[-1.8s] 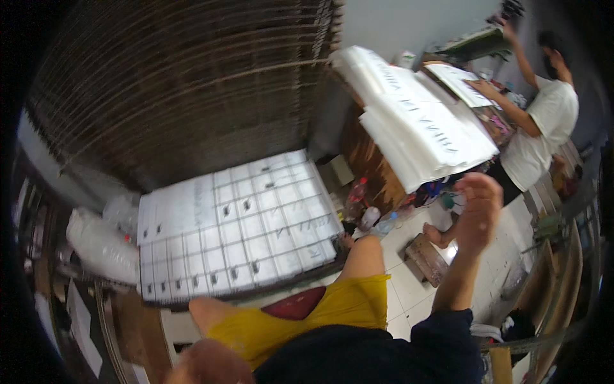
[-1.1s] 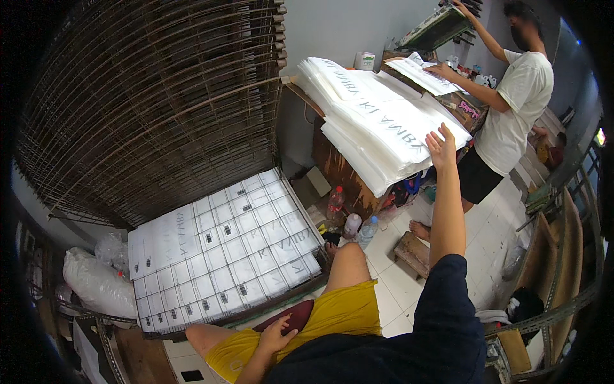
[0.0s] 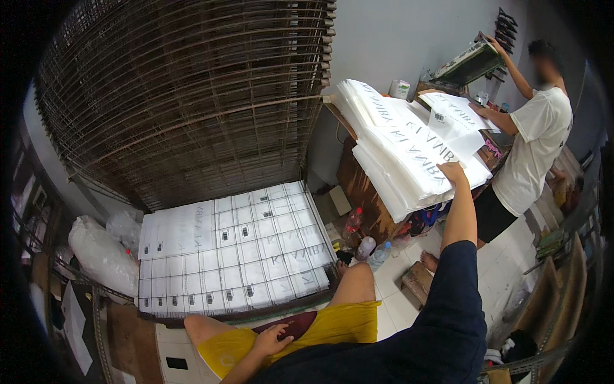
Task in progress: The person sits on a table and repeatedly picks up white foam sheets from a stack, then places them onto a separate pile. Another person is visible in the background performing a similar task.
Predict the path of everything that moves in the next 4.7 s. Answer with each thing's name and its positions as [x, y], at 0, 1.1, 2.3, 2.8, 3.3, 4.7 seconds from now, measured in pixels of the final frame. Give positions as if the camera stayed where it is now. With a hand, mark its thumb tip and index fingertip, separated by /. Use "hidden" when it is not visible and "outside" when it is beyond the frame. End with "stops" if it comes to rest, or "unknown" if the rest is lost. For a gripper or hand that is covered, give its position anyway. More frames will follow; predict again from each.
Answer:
white printed sheet: [443, 137] [441, 141] [240, 264] [197, 248] [181, 241] [204, 233]
left hand: [292, 340]/[286, 327] [281, 309]/[273, 294] [240, 220]/[239, 216] [294, 312]/[280, 290] [291, 319]/[284, 314] [289, 319]/[281, 317]
right hand: [439, 166]/[444, 162] [448, 163]/[449, 162] [226, 197]/[243, 203] [197, 223]/[184, 229] [212, 209]/[203, 197] [239, 226]/[239, 215]

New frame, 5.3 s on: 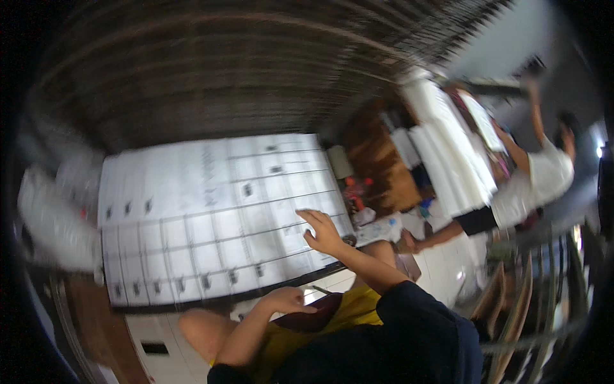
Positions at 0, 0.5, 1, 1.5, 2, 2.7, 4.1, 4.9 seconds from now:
white printed sheet: [484, 130] [484, 130] [465, 154] [445, 227] [311, 245] [209, 191] [212, 181] [211, 177]
left hand: [314, 313]/[299, 307] [308, 311]/[294, 304] [328, 319]/[317, 302] [450, 242]/[452, 213] [308, 218]/[306, 224] [324, 305]/[305, 300] [324, 301]/[309, 302] [315, 305]/[294, 308]
right hand: [309, 231]/[300, 211] [485, 210]/[493, 204] [490, 175]/[490, 169] [491, 240]/[498, 236] [345, 253]/[343, 228] [280, 158]/[251, 133] [258, 184]/[256, 167] [367, 200]/[371, 191]

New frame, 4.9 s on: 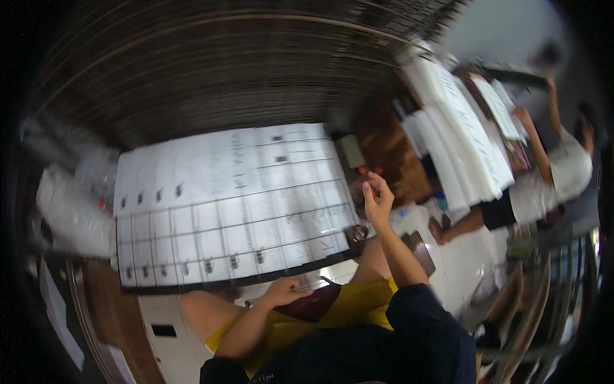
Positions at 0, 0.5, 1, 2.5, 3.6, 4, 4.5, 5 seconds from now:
white printed sheet: [497, 108] [497, 108] [479, 117] [214, 197] [242, 158] stops
left hand: [311, 293]/[290, 294] [283, 292]/[265, 299] [318, 302]/[303, 294] [343, 308]/[330, 299] [343, 307]/[328, 306] [341, 307]/[326, 305] [333, 306]/[319, 302] [322, 298]/[311, 295]
right hand: [366, 186]/[370, 177] [510, 168]/[527, 171] [513, 155]/[515, 147] [276, 152]/[258, 135] [290, 158]/[292, 143] [299, 190]/[294, 177] [354, 249]/[348, 241] [378, 292]/[381, 281]

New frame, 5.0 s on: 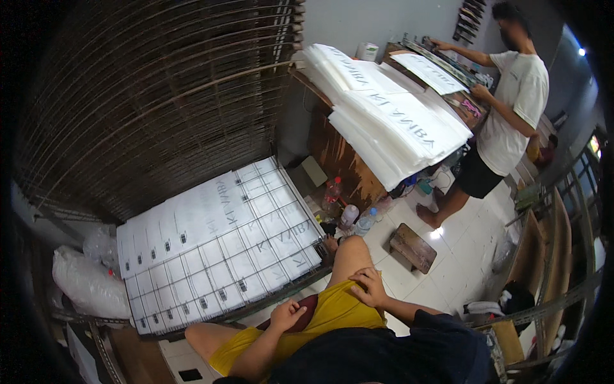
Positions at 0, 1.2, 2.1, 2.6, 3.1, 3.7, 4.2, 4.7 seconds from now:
white printed sheet: [429, 73] [429, 73] [429, 73] [378, 83] [266, 233] [209, 278] [214, 233] [235, 204]
left hand: [307, 310]/[297, 310] [300, 303]/[292, 301] [298, 304]/[289, 302] [291, 265]/[276, 248] [275, 209]/[272, 214] [207, 283]/[213, 280] [254, 368]/[235, 362] [249, 365]/[233, 360]
right hand: [352, 291]/[353, 281] [352, 269]/[352, 263] [440, 106]/[459, 95] [414, 89]/[411, 83] [314, 184]/[324, 149] [247, 269]/[223, 269] [259, 194]/[246, 180] [274, 198]/[270, 187]

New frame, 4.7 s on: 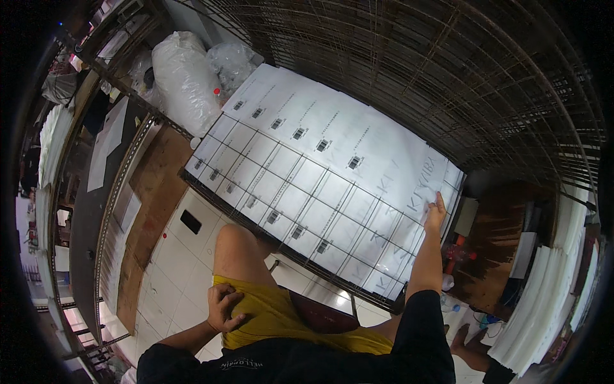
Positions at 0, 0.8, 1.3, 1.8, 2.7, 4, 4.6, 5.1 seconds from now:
white printed sheet: [398, 168] [393, 165] [392, 165] [368, 140] stops
white printed sheet: hidden hidden hidden hidden hidden [349, 282] [336, 295] [422, 171]
left hand: [247, 316]/[239, 296] [247, 316]/[239, 296] [246, 317]/[239, 295] [247, 313]/[239, 292] [288, 294]/[282, 283] [332, 253]/[338, 256] [251, 285]/[242, 276] [252, 318]/[242, 298]
right hand: [430, 205]/[437, 191] [424, 203]/[433, 188] [424, 201]/[432, 186] [431, 242]/[438, 229] unknown

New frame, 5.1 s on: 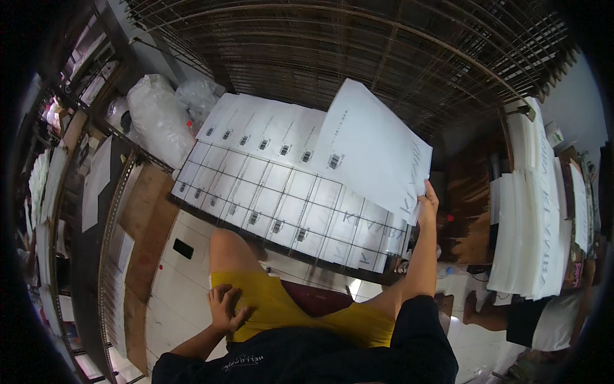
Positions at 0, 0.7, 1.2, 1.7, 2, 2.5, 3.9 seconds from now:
white printed sheet: [374, 152] [380, 164] [368, 164] [367, 160] [371, 157] stops
white printed sheet: [579, 206] [579, 206] [579, 206] [579, 206] [579, 206] [579, 206] [389, 238]
left hand: [249, 309]/[236, 291] [250, 308]/[236, 291] [249, 308]/[235, 291] [248, 308]/[235, 291] [248, 306]/[236, 288] [296, 290]/[293, 275] [355, 284]/[360, 255]
right hand: [417, 198]/[424, 179] [415, 186]/[418, 172] [409, 180]/[411, 166] [407, 176]/[413, 163] [402, 196]/[407, 182] [547, 289]/[560, 288] [401, 281]/[402, 273]

